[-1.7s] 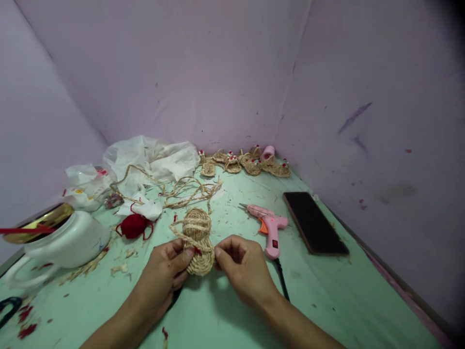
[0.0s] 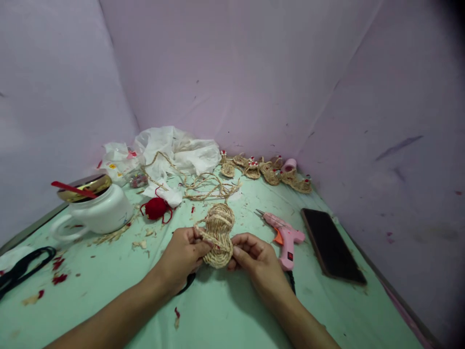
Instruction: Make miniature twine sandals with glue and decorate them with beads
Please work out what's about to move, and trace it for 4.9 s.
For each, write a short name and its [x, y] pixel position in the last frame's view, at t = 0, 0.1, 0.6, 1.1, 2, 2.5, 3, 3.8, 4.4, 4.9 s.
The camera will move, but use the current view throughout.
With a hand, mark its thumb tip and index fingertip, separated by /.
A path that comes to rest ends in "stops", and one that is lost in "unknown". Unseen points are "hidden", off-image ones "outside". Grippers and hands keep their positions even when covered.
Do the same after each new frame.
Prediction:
miniature twine sandal: [218, 236] [217, 234] [217, 232] [221, 233] [229, 229] [227, 229] [224, 233] stops
left hand: [221, 244]/[211, 245] [219, 242]/[207, 244] [218, 240]/[207, 243] [224, 244]/[221, 248] [216, 233]/[212, 239] [217, 247]/[210, 239] [213, 254]/[212, 249] [212, 250]/[208, 247] [213, 251]/[211, 249] [214, 251]/[213, 250]
right hand: [230, 246]/[231, 247] [233, 244]/[234, 245] [235, 248]/[227, 244] [223, 255]/[223, 240] [234, 244]/[231, 232] [230, 249]/[231, 232] [228, 254]/[227, 236] [232, 245]/[233, 240] [236, 242]/[232, 238] [236, 242]/[233, 240]

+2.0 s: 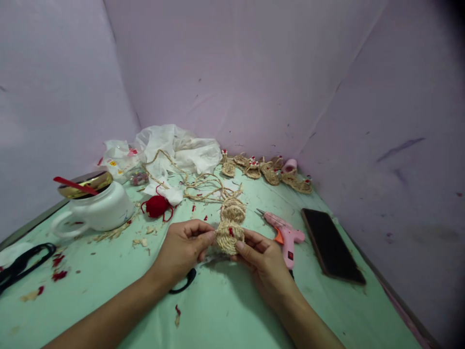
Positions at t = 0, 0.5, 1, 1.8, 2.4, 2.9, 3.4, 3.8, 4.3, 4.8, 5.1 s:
left hand: [218, 231]/[214, 237] [219, 245]/[211, 237] [214, 252]/[213, 247] [214, 248]/[210, 245] [214, 249]/[212, 247] [216, 249]/[214, 249] [214, 247]/[214, 250] [216, 246]/[216, 248] [214, 244]/[215, 248] [217, 242]/[214, 247] [217, 246]/[212, 250]
right hand: [235, 242]/[233, 230] [232, 247]/[232, 231] [230, 252]/[228, 235] [234, 243]/[235, 238] [238, 240]/[234, 237] [238, 240]/[235, 238] [240, 238]/[235, 238] [240, 237]/[235, 237] [239, 235]/[234, 234] stops

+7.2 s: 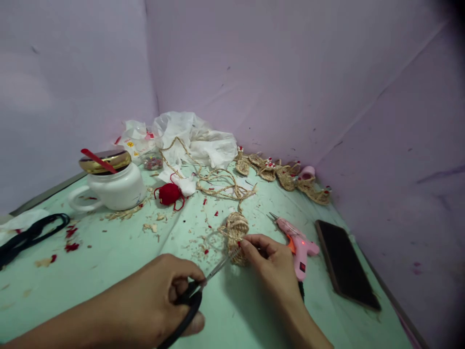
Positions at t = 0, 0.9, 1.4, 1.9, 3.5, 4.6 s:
miniature twine sandal: [236, 237] [239, 238] [238, 238] [236, 236] [236, 240] [233, 250]
black-handled scissors: hidden [218, 259] [219, 257] [217, 262] [187, 203] [177, 205]
right hand: [243, 242]/[238, 244] [249, 246]/[244, 251] [248, 249]/[245, 257] [245, 253]/[237, 255] [250, 241]/[246, 247] [235, 252]/[232, 260]

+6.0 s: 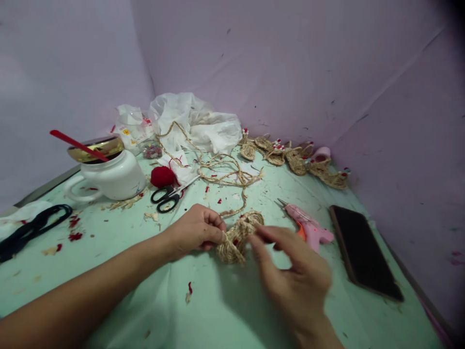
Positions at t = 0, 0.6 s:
miniature twine sandal: [238, 238] [238, 276]
left hand: [225, 241]/[224, 237] [237, 260]/[235, 258]
right hand: [256, 235]/[255, 227] [236, 258]/[234, 263]

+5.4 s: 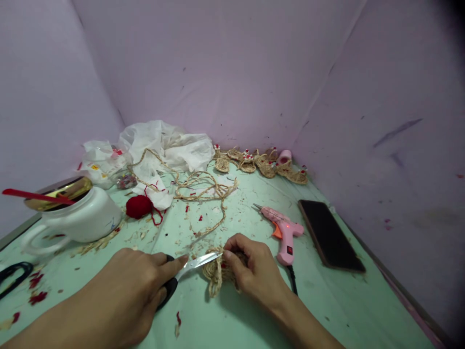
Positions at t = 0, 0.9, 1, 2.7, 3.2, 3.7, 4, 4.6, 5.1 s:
miniature twine sandal: [220, 269] [220, 269] [219, 266] [222, 267] [224, 276] [217, 297] [214, 301] [213, 307] [210, 299]
black-handled scissors: hidden hidden [182, 282] [197, 298] [183, 270] [173, 248] [168, 237] stops
right hand: [229, 254]/[225, 259] [230, 253]/[225, 257] [229, 252]/[225, 257] [231, 257]/[227, 258] [224, 259]/[226, 261] [212, 285]/[217, 282] [209, 288]/[220, 279] [205, 293]/[211, 289] [209, 273]/[209, 272]

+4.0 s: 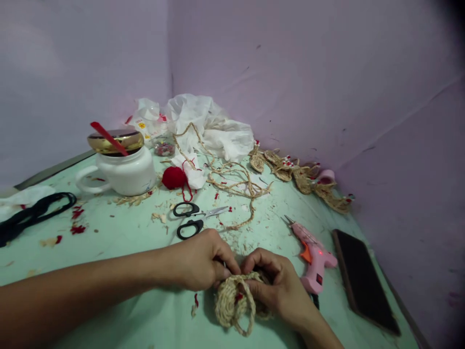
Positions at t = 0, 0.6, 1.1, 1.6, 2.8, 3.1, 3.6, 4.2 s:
miniature twine sandal: [241, 299] [239, 303] [238, 295] [243, 233] [246, 226] [236, 231] stops
left hand: [228, 276]/[244, 291] [221, 271]/[229, 280] [231, 269]/[222, 275] [233, 240]/[224, 244] [239, 245]/[233, 231] [244, 259]/[242, 259] [244, 256]/[240, 261] [242, 255]/[243, 266]
right hand: [238, 284]/[247, 278] [234, 287]/[237, 284] [241, 270]/[237, 267] [270, 254]/[265, 252] [254, 256]/[250, 240] [245, 263]/[253, 233] [243, 262]/[237, 244] [245, 263]/[234, 251]

